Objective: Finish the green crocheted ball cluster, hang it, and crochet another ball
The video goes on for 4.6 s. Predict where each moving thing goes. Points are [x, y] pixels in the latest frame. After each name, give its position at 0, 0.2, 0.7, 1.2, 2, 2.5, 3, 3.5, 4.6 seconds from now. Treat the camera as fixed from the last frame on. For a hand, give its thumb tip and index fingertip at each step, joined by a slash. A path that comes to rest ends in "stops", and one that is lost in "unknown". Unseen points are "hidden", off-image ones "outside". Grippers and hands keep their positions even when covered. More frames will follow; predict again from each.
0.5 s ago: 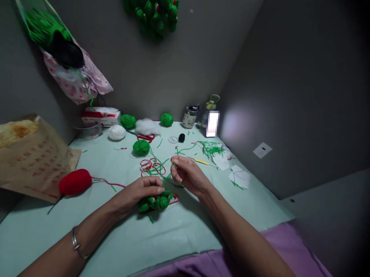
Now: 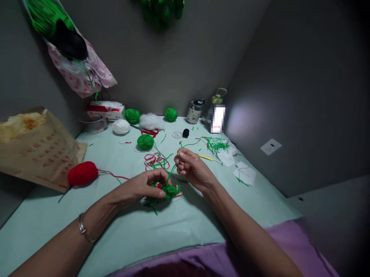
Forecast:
green crocheted ball cluster: [163, 192] [165, 194] [161, 181] [154, 176] [158, 180] [156, 174] [159, 180] [157, 180] [162, 184]
thin metal yarn needle: [180, 153] [180, 153] [180, 152] [181, 150] [171, 162] [168, 166] hidden hidden hidden
left hand: [167, 196]/[169, 186] [166, 204]/[170, 187] [160, 165]/[166, 169] [161, 167]/[163, 164] [164, 169]/[164, 163] [161, 167]/[160, 160] [165, 173]/[163, 165] [164, 172]/[162, 163] [166, 171]/[167, 168]
right hand: [179, 154]/[179, 156] [180, 154]/[179, 156] [182, 151]/[183, 152] [183, 150]/[184, 151] [176, 156]/[177, 158] [169, 165]/[171, 165] [165, 170]/[166, 171] [165, 170]/[162, 169] [164, 165]/[167, 168]

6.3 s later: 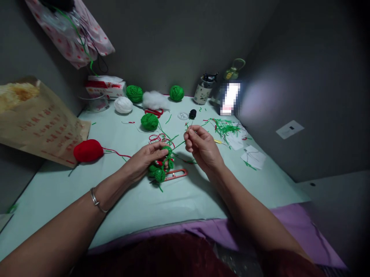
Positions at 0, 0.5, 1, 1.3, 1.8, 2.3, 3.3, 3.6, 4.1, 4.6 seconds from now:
green crocheted ball cluster: [161, 166] [161, 162] [160, 164] [160, 161] [160, 160] [159, 159] [160, 162] [155, 156] [157, 153] [159, 153]
thin metal yarn needle: [187, 130] [172, 147] [174, 146] [175, 146] [177, 145] [176, 145] [175, 143] [176, 144] [184, 138] [169, 147]
left hand: [172, 150]/[171, 148] [170, 149]/[169, 146] [171, 151]/[169, 149] [170, 148]/[168, 147] [169, 147]/[168, 145] [169, 146]/[167, 144] [171, 148]/[169, 147] [166, 143]/[164, 142] [162, 141]/[162, 138] [163, 141]/[166, 137]
right hand: [188, 130]/[189, 133] [175, 146]/[174, 150] [175, 155]/[175, 157] [178, 162]/[177, 163] [179, 144]/[179, 148] [178, 145]/[180, 146] [175, 143]/[179, 142] [178, 146]/[181, 143] [189, 132]/[188, 134] [173, 148]/[171, 149]

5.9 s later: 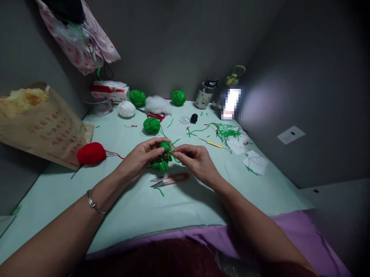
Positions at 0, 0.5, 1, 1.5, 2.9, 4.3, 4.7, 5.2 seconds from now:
green crocheted ball cluster: [162, 158] [165, 159] [167, 161] [168, 160] [166, 164] [164, 158] stops
thin metal yarn needle: [171, 152] [173, 152] hidden hidden [196, 129] [175, 153] stops
left hand: [167, 148]/[170, 142] [169, 151]/[169, 144] [171, 152]/[171, 146] [169, 151]/[168, 143] [173, 156]/[174, 150] [168, 151]/[169, 145] [170, 152]/[168, 147] [172, 154]/[170, 147]
right hand: [173, 154]/[171, 156] [174, 154]/[171, 154] [173, 152]/[172, 155] [174, 153]/[170, 154] [195, 133]/[196, 134] [180, 155]/[176, 158] [179, 155]/[174, 157] [178, 155]/[173, 157]

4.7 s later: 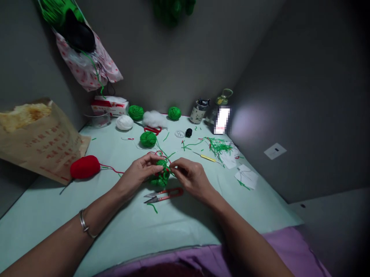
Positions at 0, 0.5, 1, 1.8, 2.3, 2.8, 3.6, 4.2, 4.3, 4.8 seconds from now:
green crocheted ball cluster: [161, 175] [162, 174] [162, 173] [162, 177] [162, 184] [162, 187] [157, 189] stops
thin metal yarn needle: [169, 168] [169, 170] hidden hidden hidden [176, 156] [174, 160] [172, 164] [175, 158] [183, 150]
left hand: [165, 167]/[164, 162] [167, 169]/[165, 162] [169, 174]/[166, 164] [168, 170]/[166, 161] [171, 174]/[171, 169] [172, 173]/[172, 173] [170, 172]/[168, 173] [169, 172]/[171, 173] [170, 175]/[171, 176] [168, 172]/[169, 168]
right hand: [174, 170]/[169, 172] [173, 170]/[168, 171] [168, 170]/[171, 174] [169, 171]/[171, 172] [170, 166]/[170, 168] [177, 157]/[176, 159] [169, 177]/[169, 175] [174, 160]/[176, 164] [177, 158]/[180, 160] [182, 150]/[186, 153]

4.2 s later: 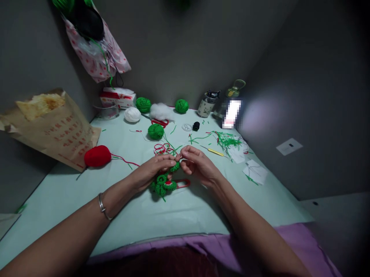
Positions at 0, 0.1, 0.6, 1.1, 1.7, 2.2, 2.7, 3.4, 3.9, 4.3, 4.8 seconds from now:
green crocheted ball cluster: [165, 181] [165, 183] [167, 181] [162, 176] [161, 167] [162, 170] [164, 174] [162, 172] [162, 176] [181, 166] [181, 151]
red thread snips: [177, 185] [177, 185] [177, 185] [177, 185] [171, 183] [179, 159] [178, 161] [180, 185] stops
thin metal yarn needle: [181, 155] [184, 150] [192, 142] [190, 146] hidden hidden hidden hidden hidden hidden hidden
left hand: [178, 163]/[179, 164] [178, 166]/[179, 167] [177, 163]/[177, 159] [170, 159]/[175, 156] [165, 149]/[166, 146] [166, 148]/[168, 143] [172, 153]/[175, 147] [152, 139]/[152, 135] [172, 169]/[176, 157] [183, 172]/[189, 164] [174, 159]/[174, 152]
right hand: [183, 152]/[184, 155] [186, 149]/[188, 152] [191, 142]/[194, 146] [191, 147]/[192, 148] [177, 180]/[174, 183] [181, 160]/[179, 168] [176, 164]/[176, 168] [178, 174]/[178, 176] [172, 167]/[166, 166] [187, 150]/[188, 151] [200, 140]/[200, 140]

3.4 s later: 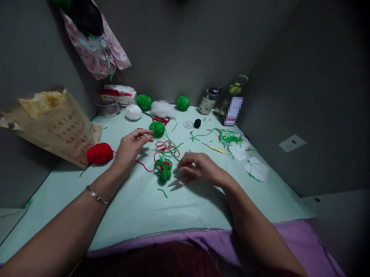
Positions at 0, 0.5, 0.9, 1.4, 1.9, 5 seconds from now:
green crocheted ball cluster: [164, 169] [164, 173] [183, 163] [183, 148] [179, 147] outside
left hand: [154, 137]/[154, 133] [173, 166]/[178, 154] [185, 169]/[191, 161] [176, 156]/[176, 149] [171, 157]/[177, 142] unknown
right hand: [179, 171]/[179, 173] [174, 164]/[167, 163] [189, 147]/[189, 148] [201, 137]/[202, 138] [194, 134]/[195, 137] outside

